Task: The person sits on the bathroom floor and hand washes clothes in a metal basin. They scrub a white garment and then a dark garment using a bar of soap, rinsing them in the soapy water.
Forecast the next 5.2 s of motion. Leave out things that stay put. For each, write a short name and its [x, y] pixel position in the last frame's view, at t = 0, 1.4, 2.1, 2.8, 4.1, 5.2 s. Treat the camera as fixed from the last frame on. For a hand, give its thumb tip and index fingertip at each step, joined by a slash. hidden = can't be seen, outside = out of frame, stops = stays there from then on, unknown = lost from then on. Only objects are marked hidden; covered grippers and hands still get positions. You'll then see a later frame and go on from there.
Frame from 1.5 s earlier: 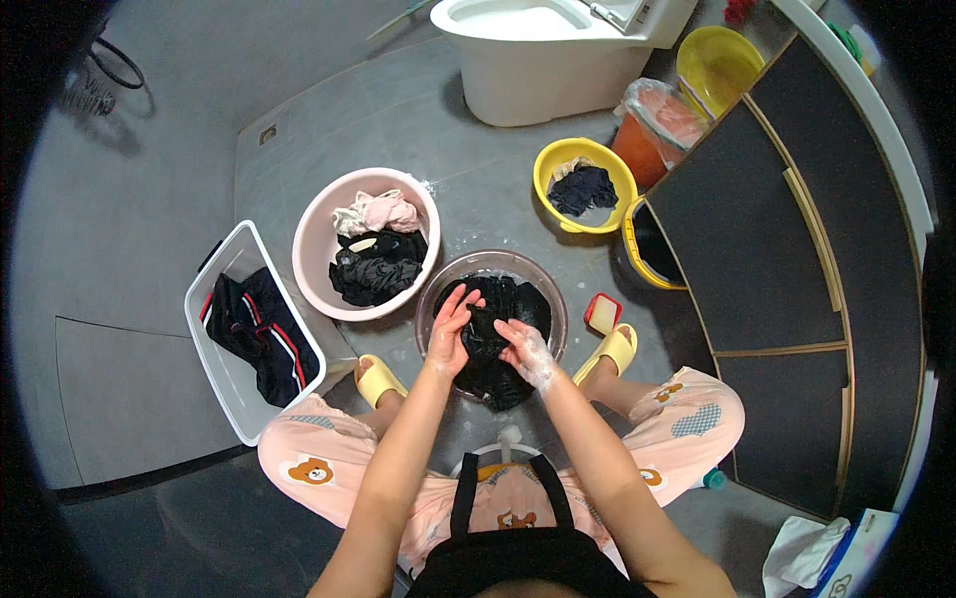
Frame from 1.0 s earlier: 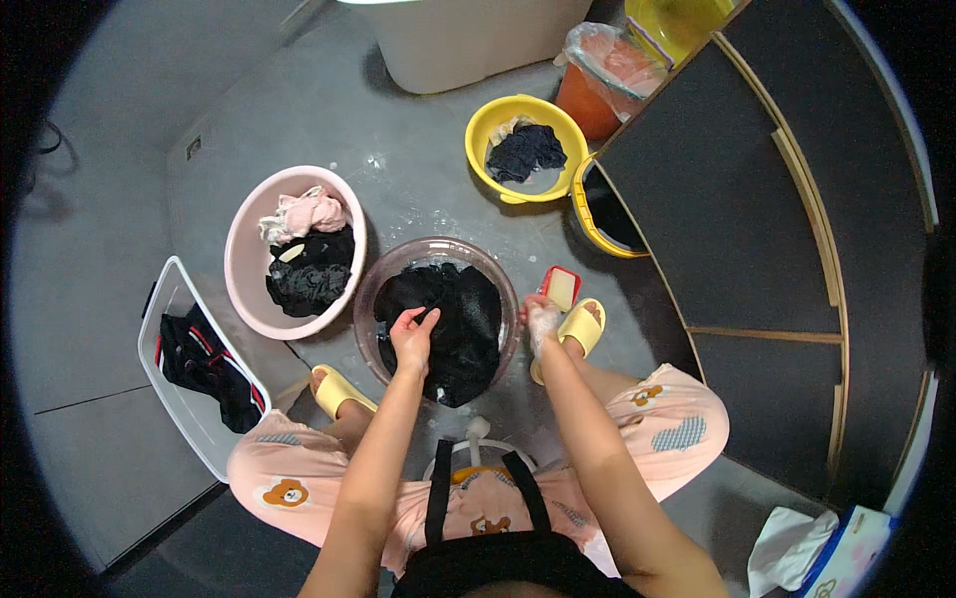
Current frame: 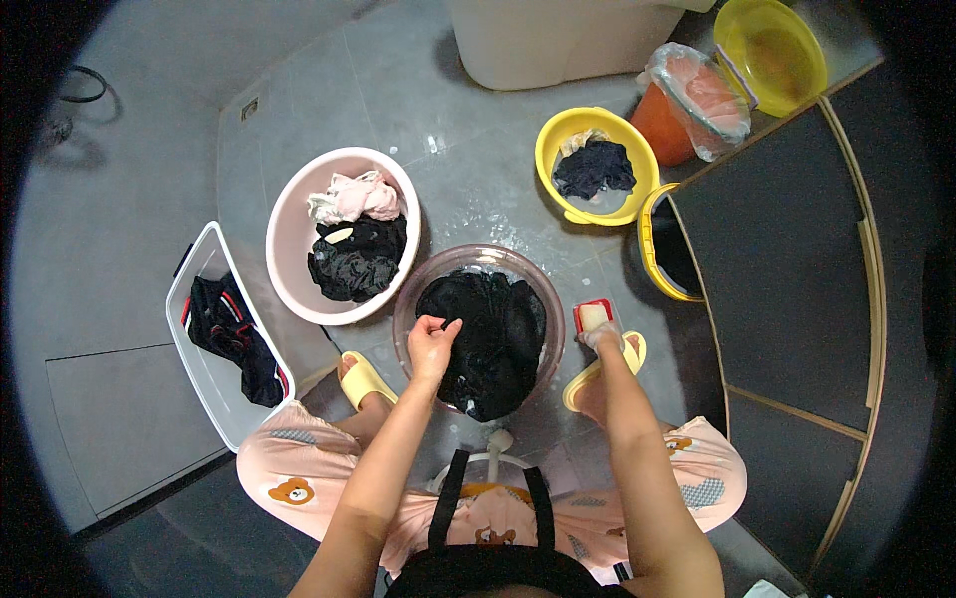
pale yellow soap bar: [593, 317] [346, 360] [461, 365] [479, 383] [495, 382] [504, 387]
wet black garment: [482, 342] [458, 338] [495, 355] [484, 361] [462, 358] [458, 358]
left hand: [460, 322]/[452, 322] [322, 327]/[348, 306] [470, 350]/[454, 308] [483, 338]/[483, 309] [482, 372]/[477, 332] [537, 385]/[487, 339]
right hand: [583, 339]/[609, 329] [481, 332]/[468, 322] [494, 353]/[497, 331] [502, 378]/[490, 354] [512, 362]/[501, 348] [538, 359]/[506, 342]

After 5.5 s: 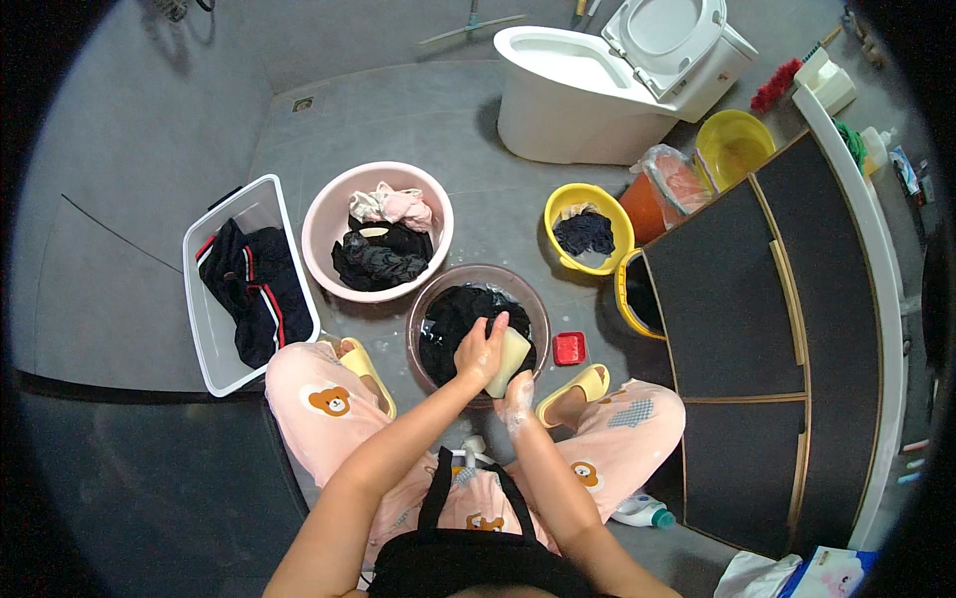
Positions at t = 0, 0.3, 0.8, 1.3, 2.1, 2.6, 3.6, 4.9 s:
pale yellow soap bar: [508, 360] [515, 338] [475, 303] [489, 289] [485, 317] [474, 342] [529, 291] [498, 313]
wet black garment: [471, 332] [472, 336] [485, 348] [494, 338] [495, 309] [505, 332] [491, 342] [478, 332]
left hand: [506, 322]/[487, 324] [523, 344]/[502, 319] [485, 314]/[485, 281] [509, 265]/[488, 239] [480, 253]/[513, 272] [496, 279]/[524, 299] [514, 299]/[512, 278] [486, 275]/[490, 274]
right hand: [523, 354]/[503, 341] [518, 349]/[506, 345] [519, 331]/[528, 306] [516, 282]/[506, 294] [488, 322]/[508, 283] [523, 293]/[512, 305] [529, 279]/[521, 276] [511, 293]/[506, 277]

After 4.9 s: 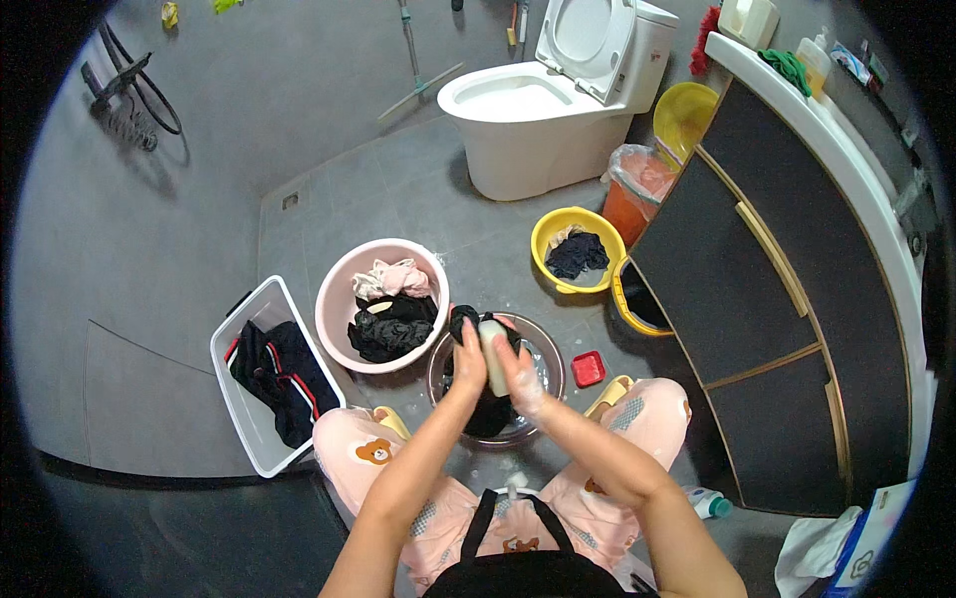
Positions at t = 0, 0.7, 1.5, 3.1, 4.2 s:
pale yellow soap bar: [494, 356] [488, 351] [521, 323] hidden [495, 368]
left hand: [474, 325]/[482, 322] [460, 327]/[484, 329] [514, 348]/[506, 339] [520, 351]/[516, 352] [475, 323]/[479, 336]
right hand: [499, 335]/[495, 321] [482, 358]/[497, 334] [511, 328]/[514, 324] [520, 331]/[501, 341] [501, 333]/[491, 335]

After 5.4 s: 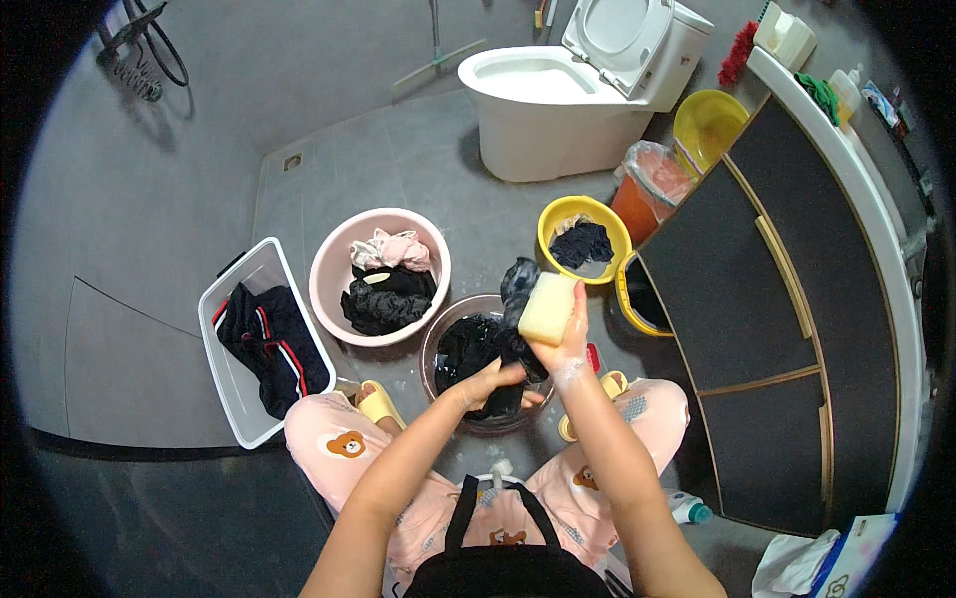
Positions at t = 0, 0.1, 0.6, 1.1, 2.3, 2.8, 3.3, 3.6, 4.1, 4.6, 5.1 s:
pale yellow soap bar: [548, 308] [563, 299] hidden hidden [495, 371] [503, 361] [541, 355] [558, 365] [582, 360] [591, 353] [591, 353]
wet black garment: [493, 344] [497, 341] [480, 352] [469, 354] [463, 365] [468, 374] [486, 367] [487, 354] [489, 350] [495, 349] [497, 380]
left hand: [519, 367]/[533, 360] [511, 372]/[515, 362] [540, 385]/[530, 364] [523, 354]/[509, 354] [491, 330]/[485, 332] [476, 319]/[461, 303] [492, 330]/[493, 320] [472, 316]/[462, 301] [478, 328]/[471, 311] [499, 299]/[496, 285] [565, 316]/[547, 321]
right hand: [589, 282]/[555, 278] [604, 277]/[571, 271] [524, 323]/[495, 334] [524, 326]/[502, 338] [517, 330]/[492, 336] [503, 347]/[494, 342] [544, 349]/[527, 335] [560, 354]/[552, 346] [579, 368]/[572, 371] [534, 294]/[524, 303] [534, 263]/[532, 291]

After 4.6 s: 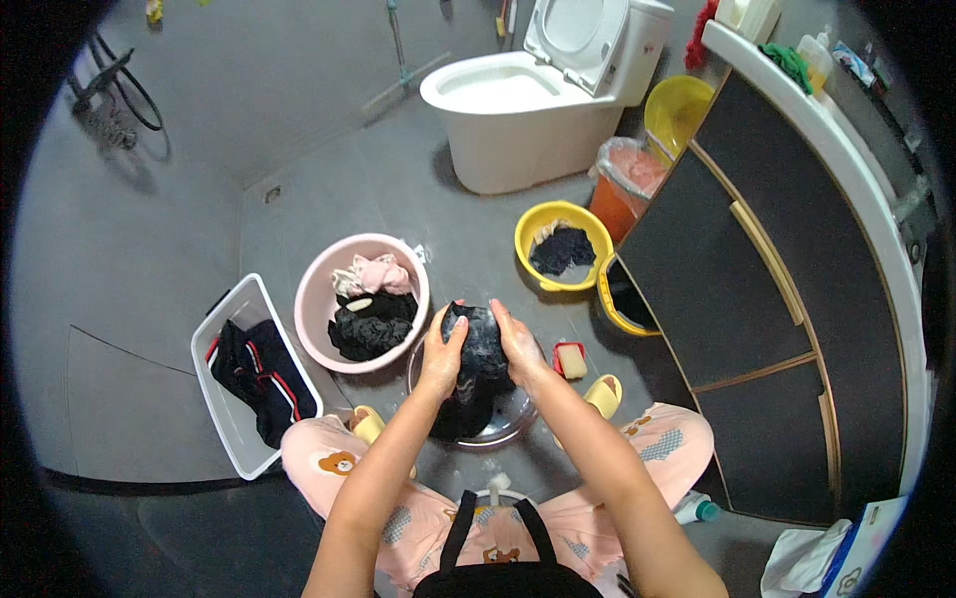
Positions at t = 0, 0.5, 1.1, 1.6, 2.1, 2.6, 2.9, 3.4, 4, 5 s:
wet black garment: [474, 366] [473, 400] [460, 391] [466, 376] [462, 375] [458, 372] [473, 376] [468, 402] [463, 398] [472, 403]
left hand: [471, 317]/[468, 303] [534, 331]/[515, 337] [470, 291]/[463, 311] [458, 290]/[458, 304] [468, 320]/[465, 321] [418, 296]/[416, 304] [471, 300]/[458, 309] [504, 323]/[493, 341] [467, 299]/[459, 321] [500, 329]/[489, 344]
right hand: [509, 307]/[501, 317] [503, 277]/[502, 306] [485, 293]/[471, 312] [489, 283]/[483, 313] [492, 289]/[501, 307] [489, 329]/[484, 324] [502, 287]/[486, 305] [494, 297]/[492, 317] [481, 303]/[465, 322] [479, 303]/[477, 323]

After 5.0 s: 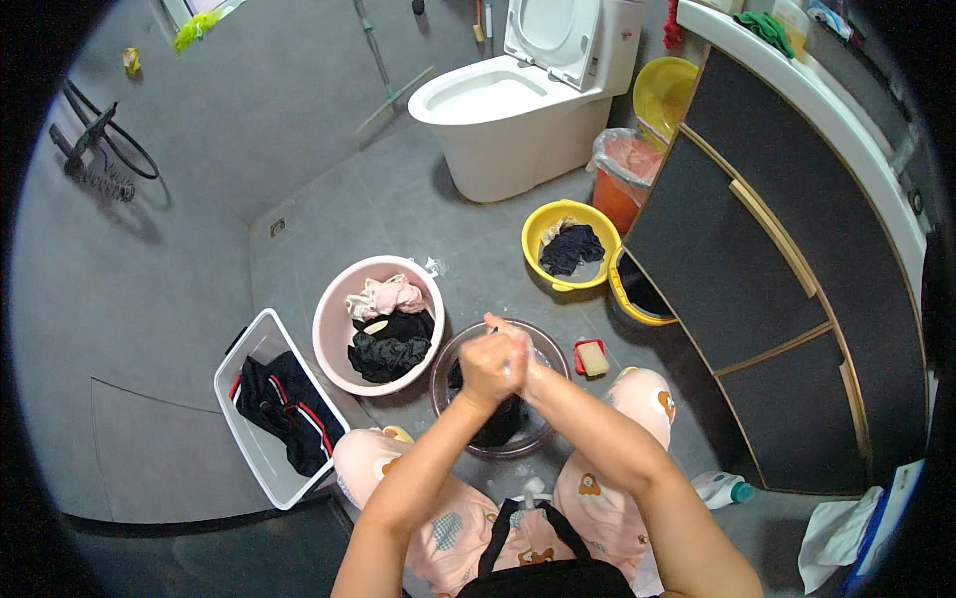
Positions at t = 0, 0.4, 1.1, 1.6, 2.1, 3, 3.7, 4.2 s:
wet black garment: [493, 413] [488, 414] [493, 422] [484, 414] [479, 390] [480, 380] [487, 404] [480, 393]
left hand: [512, 338]/[503, 354] [499, 340]/[493, 359] [521, 349]/[509, 369] [487, 317]/[487, 340] [451, 290]/[461, 326] [436, 314]/[438, 315] [484, 319]/[479, 338] [490, 316]/[468, 307]
right hand: [489, 315]/[489, 334] [486, 318]/[482, 340] [493, 324]/[487, 342] [488, 316]/[483, 334] [488, 320]/[475, 337] [515, 317]/[510, 313] [492, 319]/[480, 330] [506, 309]/[487, 329]

